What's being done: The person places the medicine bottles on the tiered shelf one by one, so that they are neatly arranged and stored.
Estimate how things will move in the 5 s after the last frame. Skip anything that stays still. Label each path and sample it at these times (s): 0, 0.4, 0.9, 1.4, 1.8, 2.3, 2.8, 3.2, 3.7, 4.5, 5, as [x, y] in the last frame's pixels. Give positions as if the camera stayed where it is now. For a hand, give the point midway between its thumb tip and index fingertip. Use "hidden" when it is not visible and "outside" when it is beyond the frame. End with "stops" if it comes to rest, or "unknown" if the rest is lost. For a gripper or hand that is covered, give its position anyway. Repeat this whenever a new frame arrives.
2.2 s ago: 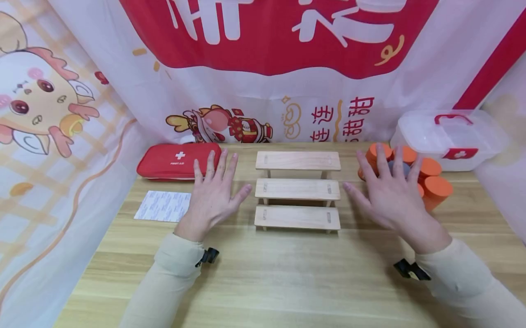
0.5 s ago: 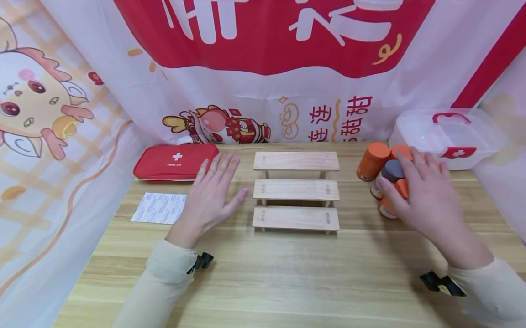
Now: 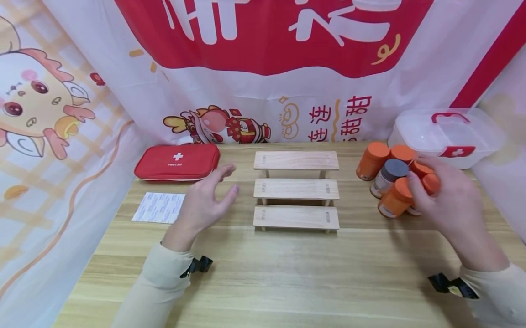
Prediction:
orange medicine bottle: [427, 190] [427, 190] [427, 190] [427, 190] [428, 195] [427, 194] [428, 195] [434, 193] [451, 182] [435, 163] [403, 157]
left hand: [233, 176] [235, 184] [241, 202] [244, 212] [251, 213] stops
right hand: [409, 167] [425, 173] [437, 174] [431, 183] [429, 186] [429, 187] [429, 188] [436, 187] [459, 172] [441, 153] [409, 147]

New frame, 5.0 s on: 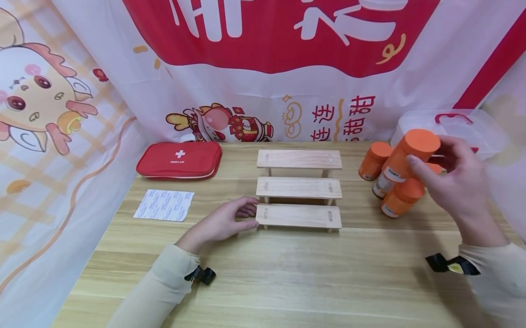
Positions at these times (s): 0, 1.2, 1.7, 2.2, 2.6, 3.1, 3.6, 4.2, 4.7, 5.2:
orange medicine bottle: [409, 157] [359, 146] [337, 142] [317, 142] [300, 141] [287, 139] [279, 139] stops
right hand: [413, 147] [359, 136] [337, 133] [316, 133] [298, 134] [284, 131] [277, 132] [276, 131] [279, 130] [299, 130]

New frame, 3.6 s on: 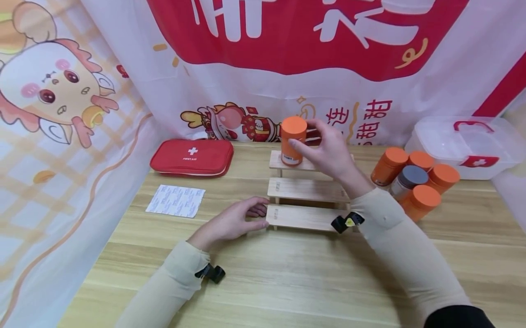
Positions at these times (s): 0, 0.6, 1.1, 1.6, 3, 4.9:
right hand: [292, 133] [291, 132] [294, 132] [314, 132] [396, 134] [439, 187]

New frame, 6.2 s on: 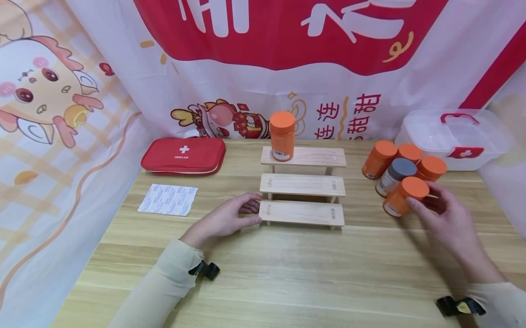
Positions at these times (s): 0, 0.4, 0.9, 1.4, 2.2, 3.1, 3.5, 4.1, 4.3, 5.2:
orange medicine bottle: [405, 197] [405, 197] [404, 198] [416, 195] [441, 179] [429, 163] [413, 154] [386, 142] [377, 140] [345, 137]
right hand: [411, 190] [408, 191] [408, 193] [419, 190] [448, 170] [434, 153] [419, 144] [389, 132] [380, 129] [348, 127]

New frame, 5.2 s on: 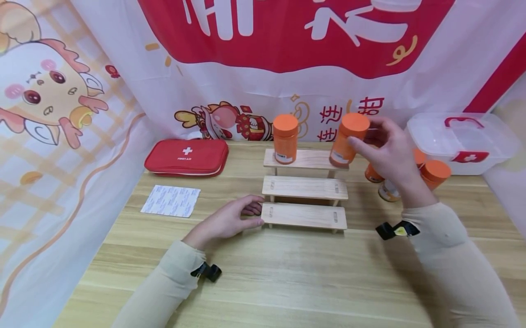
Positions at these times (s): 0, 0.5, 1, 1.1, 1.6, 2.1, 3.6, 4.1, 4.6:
orange medicine bottle: [348, 139] [337, 140] [329, 141] stops
right hand: [351, 130] [338, 131] [329, 133] [329, 133] [329, 133] [340, 131] [435, 138] [450, 147] [438, 161]

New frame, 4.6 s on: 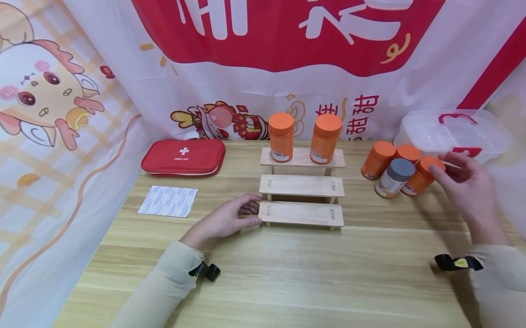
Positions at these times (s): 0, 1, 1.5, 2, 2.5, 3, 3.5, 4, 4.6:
orange medicine bottle: [422, 176] [423, 176] [424, 175] [429, 175] [445, 168] [452, 163] [445, 156] [441, 150] [411, 150]
right hand: [432, 158] [424, 168] [425, 167] [433, 164] [453, 158] [461, 152] [453, 146] [447, 140] [415, 139]

